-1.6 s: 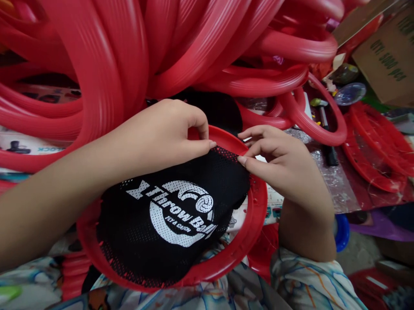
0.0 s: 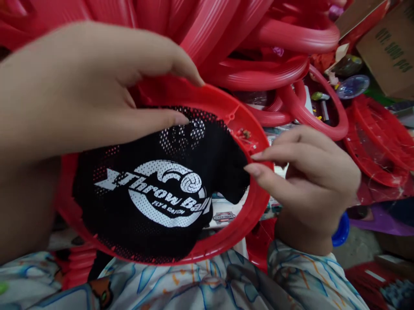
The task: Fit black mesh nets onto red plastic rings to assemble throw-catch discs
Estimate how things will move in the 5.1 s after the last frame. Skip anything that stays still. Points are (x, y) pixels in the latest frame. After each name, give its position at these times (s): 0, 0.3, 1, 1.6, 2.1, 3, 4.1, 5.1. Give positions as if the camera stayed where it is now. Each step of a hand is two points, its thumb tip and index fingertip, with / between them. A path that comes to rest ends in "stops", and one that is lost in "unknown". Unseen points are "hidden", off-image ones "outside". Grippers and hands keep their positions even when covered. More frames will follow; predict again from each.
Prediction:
red plastic ring: (165, 172) (163, 169) (177, 190) (180, 193) (178, 194) (171, 190) (181, 193) (185, 193)
black mesh net with Throw Ball logo: (160, 188) (158, 185) (175, 203) (175, 205) (174, 206) (171, 202) (177, 205) (180, 205)
right hand: (242, 162)/(252, 160) (227, 176)/(227, 162) (234, 171)/(233, 152) (217, 172)/(224, 163) (229, 180)/(232, 186) (235, 165)/(229, 144) (245, 148)/(249, 119) (238, 142)/(240, 122)

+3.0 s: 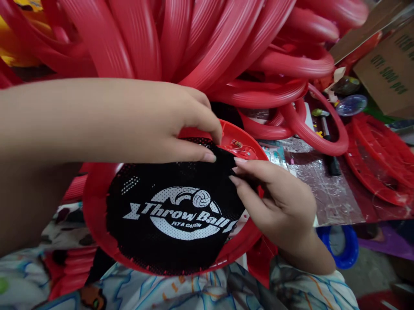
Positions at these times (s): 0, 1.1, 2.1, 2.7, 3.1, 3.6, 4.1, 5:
red plastic ring: (178, 197) (187, 201) (190, 201) (188, 201) (186, 203) (184, 203) (176, 201) (177, 207)
left hand: (213, 151)/(218, 144) (227, 147)/(217, 150) (215, 143)/(210, 143) (214, 144)/(211, 146) (214, 145)/(211, 146) (211, 143)/(207, 144) (195, 140)/(188, 141) (225, 156)/(229, 157)
right hand: (237, 176)/(232, 158) (246, 161)/(251, 137) (240, 156)/(243, 138) (240, 154)/(241, 140) (239, 154)/(241, 141) (245, 154)/(246, 143) (224, 187)/(237, 180) (238, 175)/(235, 161)

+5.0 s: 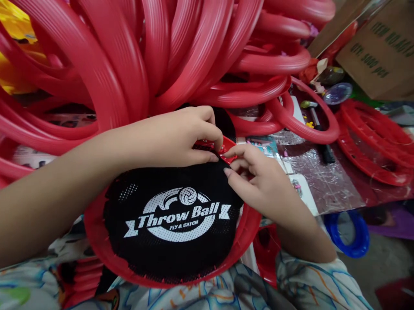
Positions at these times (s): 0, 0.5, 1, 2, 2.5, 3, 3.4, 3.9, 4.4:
red plastic ring: (173, 207) (170, 207) (170, 208) (173, 207) (175, 203) (176, 204) (176, 205) (174, 206) (167, 201)
left hand: (215, 154)/(219, 155) (211, 150)/(210, 152) (208, 149)/(206, 151) (206, 148)/(203, 152) (204, 151)/(201, 154) (206, 152)/(201, 156) (206, 154)/(202, 157) (206, 152)/(201, 153) (198, 145)/(194, 147)
right hand: (230, 170)/(225, 157) (233, 164)/(223, 164) (229, 164)/(218, 163) (232, 165)/(223, 156) (235, 167)/(224, 157) (236, 171)/(227, 159) (244, 175)/(228, 160) (231, 179)/(233, 168) (222, 213)/(235, 199)

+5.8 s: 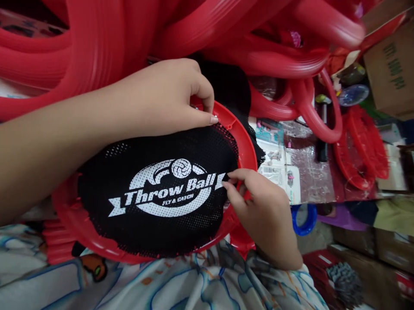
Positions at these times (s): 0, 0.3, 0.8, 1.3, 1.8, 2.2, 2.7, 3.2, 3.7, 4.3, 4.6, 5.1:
red plastic ring: (158, 179) (154, 181) (150, 183) (145, 185) (144, 184) (144, 184) (144, 183) (144, 181) (149, 176) (157, 177) stops
left hand: (215, 116)/(205, 116) (215, 117)/(203, 116) (215, 116)/(203, 116) (217, 116)/(205, 115) (215, 116)/(205, 114) (214, 119)/(206, 114) (215, 119)/(206, 116) (213, 119)/(203, 115) (221, 131)/(220, 132) (218, 144)/(226, 137) stops
right hand: (230, 181)/(228, 177) (243, 189)/(240, 179) (231, 155)/(234, 150) (230, 163)/(235, 147) (237, 172)/(240, 149) (250, 166)/(239, 161) (252, 165)/(239, 155) (246, 161)/(236, 152) (243, 165)/(234, 152) (248, 174)/(247, 154) (248, 176)/(247, 156) (247, 174)/(249, 159)

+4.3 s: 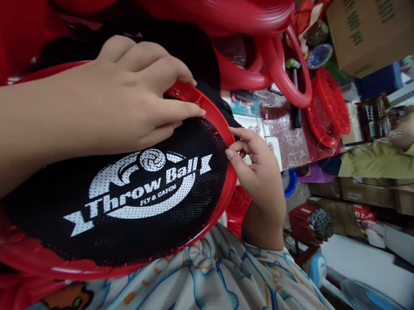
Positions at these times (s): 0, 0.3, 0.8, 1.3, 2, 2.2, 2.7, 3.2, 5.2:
right hand: (230, 150)/(226, 129) (230, 151)/(226, 131) (230, 150)/(228, 134) (228, 149)/(228, 135) (222, 172)/(225, 176) (221, 173)/(223, 178) (231, 166)/(230, 174) (229, 168)/(229, 175) (221, 176)/(225, 186)

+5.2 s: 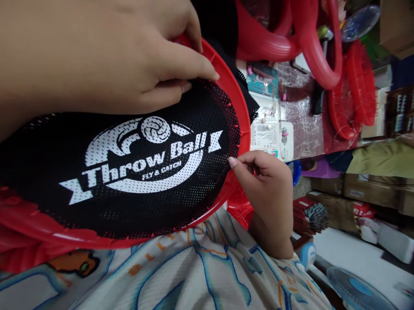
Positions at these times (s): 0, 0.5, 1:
right hand: (232, 159)/(236, 170) (241, 160)/(241, 170) (242, 165)/(245, 175)

